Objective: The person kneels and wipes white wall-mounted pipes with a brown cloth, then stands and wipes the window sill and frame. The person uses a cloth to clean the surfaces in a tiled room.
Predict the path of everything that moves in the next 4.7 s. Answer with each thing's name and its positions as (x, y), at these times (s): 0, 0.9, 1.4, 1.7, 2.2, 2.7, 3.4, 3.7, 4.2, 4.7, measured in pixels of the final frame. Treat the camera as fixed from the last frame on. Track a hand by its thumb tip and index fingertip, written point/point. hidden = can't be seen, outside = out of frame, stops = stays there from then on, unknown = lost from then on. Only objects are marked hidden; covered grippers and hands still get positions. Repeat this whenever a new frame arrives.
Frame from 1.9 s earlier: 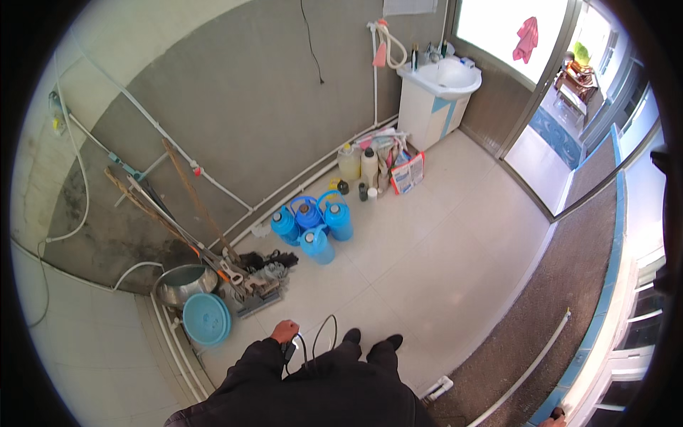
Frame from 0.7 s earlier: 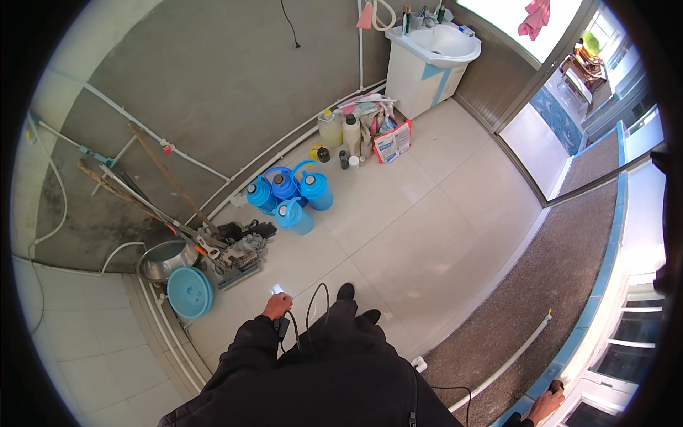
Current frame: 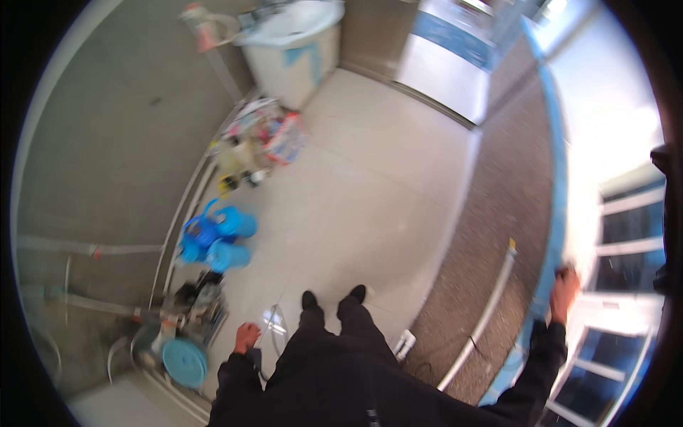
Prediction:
brown cloth: (563, 273) (564, 220) (567, 201) (568, 181) (572, 163) (576, 211) (570, 247) (573, 246) (586, 262) (576, 211)
left hand: (252, 322)/(257, 325) (276, 283)/(276, 289) (283, 227)/(284, 232) (289, 223)/(289, 229) (303, 243)/(305, 243) (303, 214)/(302, 209) (312, 194)/(315, 189) (335, 168)/(332, 169) (354, 150)/(350, 149) (363, 118)/(357, 117)
right hand: (560, 276)/(560, 273) (559, 230)/(568, 219) (563, 211)/(569, 203) (565, 188)/(571, 183) (570, 170)/(575, 165) (569, 222)/(576, 214) (559, 263)/(570, 252) (559, 262)/(571, 251) (586, 280)/(582, 275) (562, 221)/(574, 216)

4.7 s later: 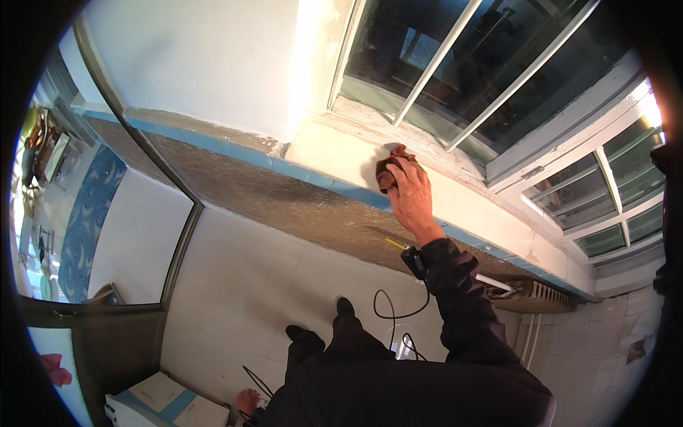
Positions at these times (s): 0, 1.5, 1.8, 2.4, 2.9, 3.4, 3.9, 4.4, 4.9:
brown cloth: (393, 171) (434, 200) (400, 185) (370, 166) (357, 159) (229, 154) (233, 146) (209, 142) (190, 135)
left hand: (255, 389)/(255, 393) (243, 323)/(242, 322) (249, 304)/(248, 302) (333, 204)/(333, 181) (365, 186)/(371, 168) (236, 162)/(227, 150) (239, 161)/(238, 144) (213, 151)/(208, 139) (193, 142)/(187, 133)
right hand: (393, 188)/(390, 165) (437, 224)/(438, 196) (409, 206)/(403, 180) (424, 191)/(430, 171) (444, 194)/(447, 187) (448, 195)/(451, 189) (454, 197)/(455, 192) stops

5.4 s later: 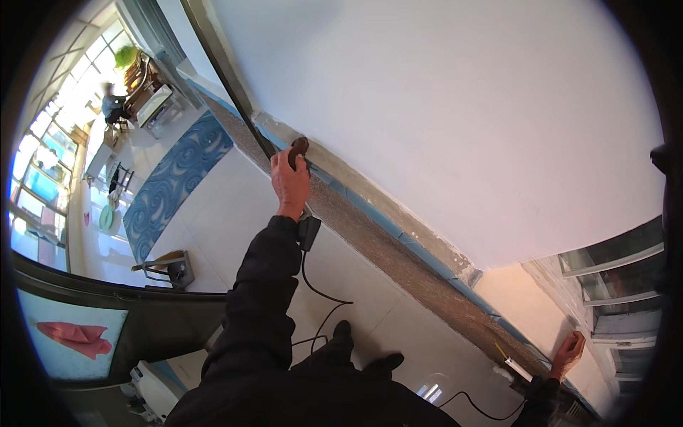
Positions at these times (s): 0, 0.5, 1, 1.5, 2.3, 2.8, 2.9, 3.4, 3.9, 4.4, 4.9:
brown cloth: (298, 153) (287, 146) (280, 145) (412, 258) (530, 307) (530, 307) (525, 306) (525, 264) (561, 326) (535, 309) (544, 318)
left hand: (299, 156)/(291, 147) (290, 150)/(283, 144) (280, 145)/(274, 141) (403, 267)/(409, 252) (515, 286)/(517, 276) (512, 277)/(501, 283) (515, 279)/(502, 285) (515, 286)/(503, 292) stops
right hand: (573, 335)/(574, 334) (575, 337)/(575, 336) (574, 337)/(575, 335) (570, 335)/(571, 334) (562, 328)/(565, 327) (525, 322)/(547, 304) (515, 316)/(535, 296) (523, 273)/(530, 259) (560, 330)/(568, 323) (527, 318)/(543, 305) (536, 325)/(551, 315)

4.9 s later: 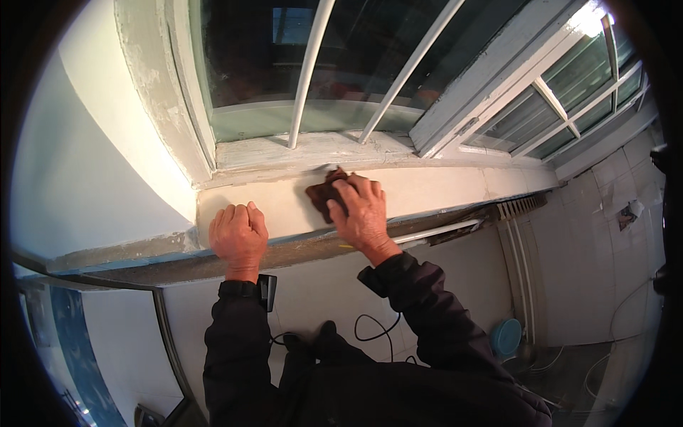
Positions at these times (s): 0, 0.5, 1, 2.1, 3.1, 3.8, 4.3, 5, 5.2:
brown cloth: (331, 194) (355, 209) (437, 203) (373, 183) (419, 195) (398, 203) (475, 181) (465, 182) (490, 178)
left hand: (250, 203)/(246, 222) (239, 204)/(236, 222) (227, 207)/(224, 225) (295, 191)/(287, 210) (293, 188)/(292, 209) (298, 188)/(296, 207) (293, 189)/(291, 210) (291, 191)/(289, 213) (296, 190)/(295, 211)
right hand: (334, 205)/(338, 184) (358, 225)/(360, 201) (437, 214)/(439, 196) (368, 197)/(374, 174) (417, 215)/(420, 189) (402, 217)/(393, 205) (472, 191)/(476, 175) (462, 194)/(465, 178) (488, 184)/(492, 172)

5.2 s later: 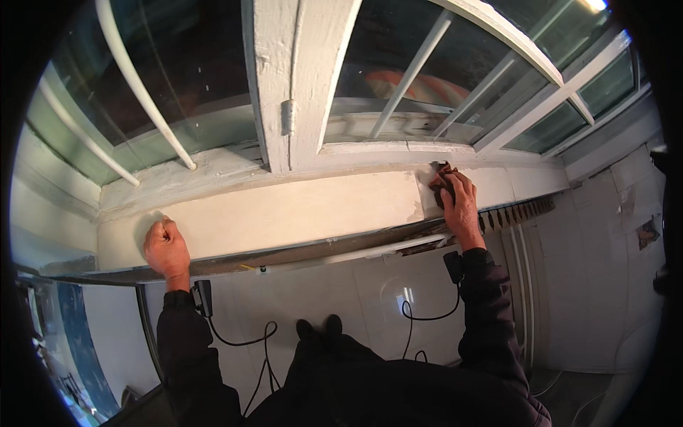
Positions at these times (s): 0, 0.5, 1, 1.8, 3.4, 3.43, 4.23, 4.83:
brown cloth: (444, 184) (448, 180) (442, 181) (480, 181) (349, 168) (348, 170) (472, 158) (505, 137)
left hand: (166, 217)/(167, 237) (171, 214)/(173, 234) (164, 217)/(165, 235) (236, 205)/(233, 228) (256, 204)/(256, 224) (256, 203)/(256, 224) (252, 205)/(250, 225) (249, 207)/(247, 226)
right hand: (443, 192)/(449, 174) (450, 188)/(453, 172) (443, 189)/(448, 174) (478, 187)/(483, 173) (358, 186)/(349, 168) (356, 187)/(347, 171) (470, 170)/(479, 154) (495, 138)/(514, 132)

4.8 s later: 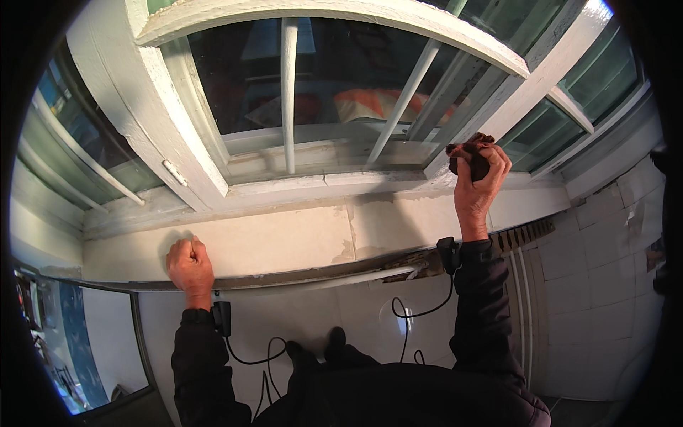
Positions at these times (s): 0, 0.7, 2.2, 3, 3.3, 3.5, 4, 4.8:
brown cloth: (471, 157) (457, 168) (444, 181) (408, 218) (345, 223) (347, 223) (345, 226) (382, 242)
right hand: (459, 159)/(480, 149) (449, 170)/(467, 160) (439, 188)/(454, 174) (405, 226)/(408, 211) (346, 236)/(345, 220) (348, 234)/(347, 220) (339, 237)/(338, 223) (382, 252)/(382, 240)

